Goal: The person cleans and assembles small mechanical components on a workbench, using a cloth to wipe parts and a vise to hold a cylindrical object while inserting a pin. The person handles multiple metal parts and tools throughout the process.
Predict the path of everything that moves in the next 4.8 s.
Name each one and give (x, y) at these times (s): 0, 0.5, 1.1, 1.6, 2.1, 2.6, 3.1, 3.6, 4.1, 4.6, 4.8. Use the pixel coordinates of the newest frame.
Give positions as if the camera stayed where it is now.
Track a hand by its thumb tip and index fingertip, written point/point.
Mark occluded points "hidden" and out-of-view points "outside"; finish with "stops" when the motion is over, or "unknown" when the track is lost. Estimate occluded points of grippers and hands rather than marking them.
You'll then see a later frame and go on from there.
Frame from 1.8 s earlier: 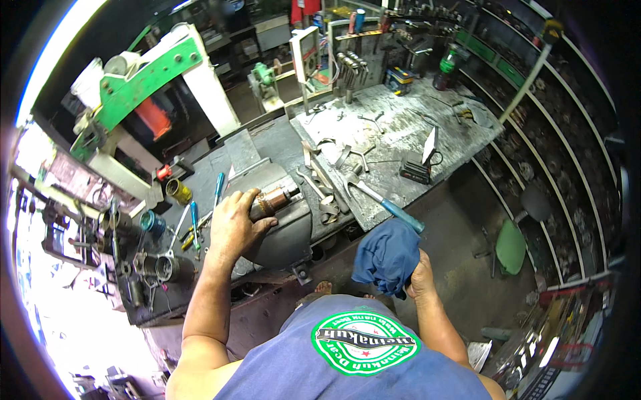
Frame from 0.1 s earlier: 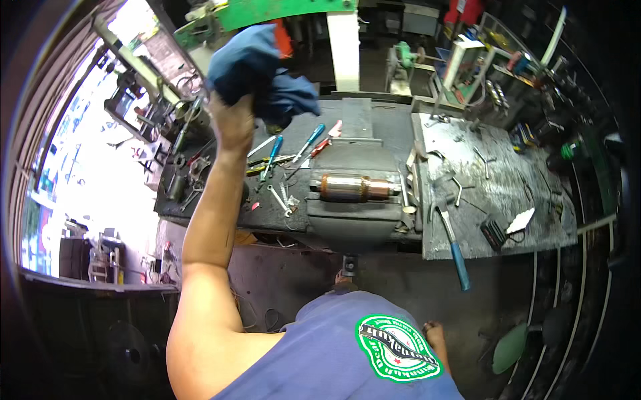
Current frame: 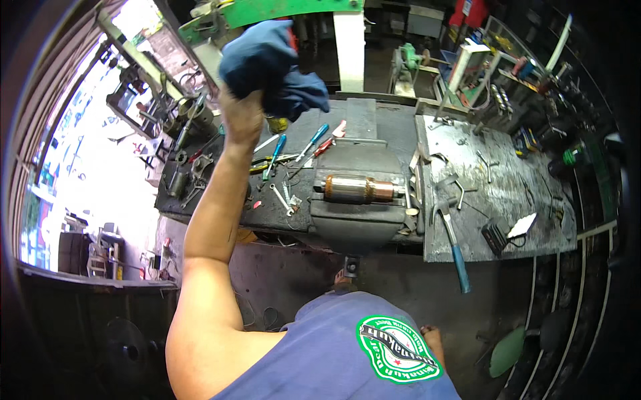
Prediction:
blue cloth rag: (268, 72) (279, 80) (301, 133) stops
orange hacksaw blade: hidden hidden hidden outside outside outside outside outside (472, 357) (473, 340) (484, 300)
left hand: (257, 88)/(250, 67) (286, 98)/(268, 89) (251, 217)/(240, 213) (388, 268)/(387, 258) (439, 294)/(438, 289) (474, 291)/(476, 284) (447, 319)/(445, 309) (451, 330)/(453, 324) (467, 356)/(475, 355) (430, 330)/(429, 325) (422, 304)/(417, 301)
right hand: (421, 328)/(421, 330) (420, 326)/(421, 330) (404, 321)/(405, 326) (395, 366)/(394, 366) (348, 372)/(345, 371) (406, 387)/(404, 386) outside outside (464, 350)/(483, 330) (436, 332)/(436, 326) (439, 303)/(437, 298)

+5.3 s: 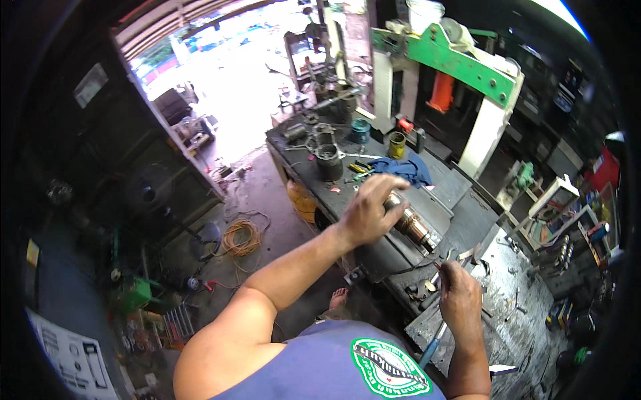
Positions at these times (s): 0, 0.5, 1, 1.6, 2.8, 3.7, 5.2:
motor armature with copper commutator: (407, 220) (403, 230) stops
orange hacksaw blade: (474, 302) (474, 251) (478, 252) (477, 253) (478, 253) (482, 260) (480, 254)
left hand: (404, 205)/(403, 188) (422, 209)/(422, 200) (424, 213)/(423, 207) (423, 210)/(420, 208) (423, 212)/(420, 210) stops
right hand: (442, 277)/(443, 269) (434, 249)/(436, 241) (430, 251)/(431, 245) (431, 254)/(434, 247) (435, 255)/(438, 249) (437, 261)/(440, 256) (435, 255)/(439, 249)

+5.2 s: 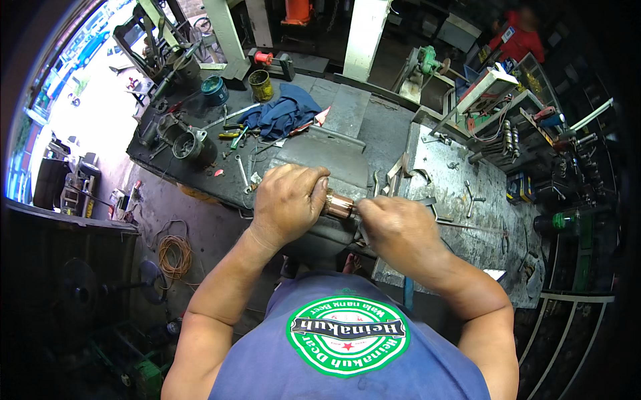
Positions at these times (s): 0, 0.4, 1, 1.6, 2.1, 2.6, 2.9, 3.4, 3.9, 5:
orange hacksaw blade: (433, 220) (433, 222) (439, 224) (431, 220) (428, 217) (447, 225) (438, 225) (435, 225) (418, 226) (413, 221)
left hand: (327, 179)/(323, 174) (326, 178)/(318, 174) (329, 185)/(322, 180) (332, 192)/(321, 182) (334, 200)/(323, 185) (329, 218)/(329, 180) stops
right hand: (369, 223)/(371, 214) (367, 224)/(367, 217) (374, 231)/(375, 222) (368, 225)/(367, 215) (366, 224)/(366, 214) (383, 226)/(384, 218) (371, 224)/(372, 216) (363, 226)/(362, 215) (352, 226)/(352, 213) (356, 225)/(360, 216)

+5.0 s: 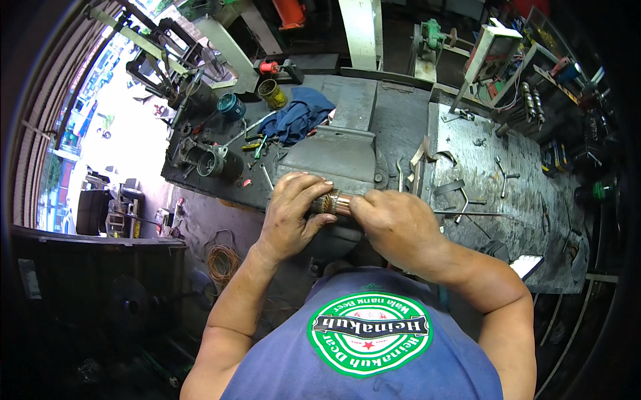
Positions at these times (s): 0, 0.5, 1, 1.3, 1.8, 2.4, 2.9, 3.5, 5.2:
orange hacksaw blade: (425, 211) (440, 214) (430, 214) (443, 223) (440, 215) (431, 211) (449, 210) (442, 214) (445, 222)
right hand: (364, 221)/(366, 212) (371, 223)/(372, 213) (372, 225)/(370, 217) (378, 225)/(379, 218) (374, 220)/(376, 213) (372, 219)/(373, 214) (383, 206)/(381, 195) (379, 206)/(382, 201) (382, 224)/(378, 215)

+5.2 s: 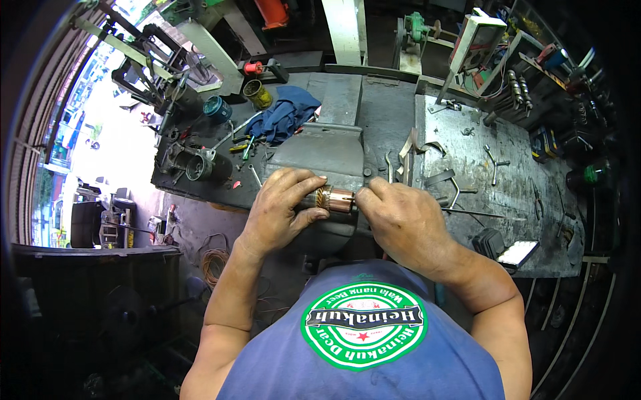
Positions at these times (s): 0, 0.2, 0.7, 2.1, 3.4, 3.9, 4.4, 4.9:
motor armature with copper commutator: (317, 197) (317, 194) (316, 193) (317, 192) (306, 186) (309, 187) (308, 191) (312, 193)
orange hacksaw blade: (437, 208) (418, 205) (422, 204) (450, 188) (463, 200) (464, 201) (459, 195) (459, 195)
left hand: (325, 217)/(322, 178) (326, 214)/(323, 175) (328, 216)/(324, 175) (321, 210)/(306, 174) (310, 191)/(302, 150) (309, 192)/(308, 152) (309, 204)/(302, 158) (309, 239)/(276, 198)
right hand: (373, 214)/(368, 204) (354, 212)/(355, 203) (354, 210)/(354, 201) (424, 181)/(423, 179) (492, 212)/(494, 197) (493, 218)/(495, 204) (569, 132)/(574, 131) (580, 111)/(583, 121)

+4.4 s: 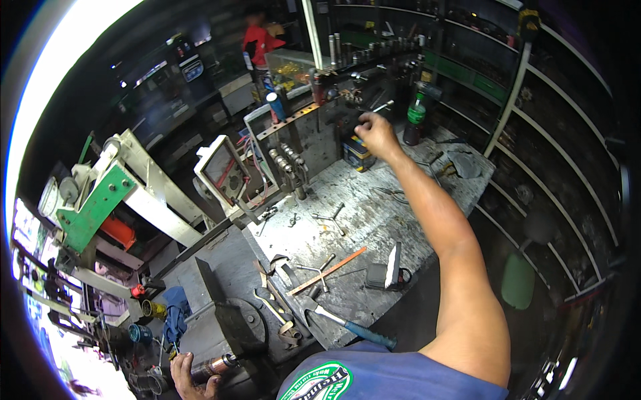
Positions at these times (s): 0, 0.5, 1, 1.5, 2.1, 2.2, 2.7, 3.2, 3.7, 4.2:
small thin metal pin: hidden hidden hidden (246, 334) (233, 355) (230, 357) (226, 360) stops
left hand: (217, 375)/(189, 353) (235, 395)/(198, 383) (230, 382)/(196, 368) (230, 373)/(203, 356) (231, 372)/(202, 357) (230, 373)/(201, 357) (234, 373)/(209, 356) stops
right hand: (354, 128)/(359, 119) (367, 86)/(376, 88) unknown

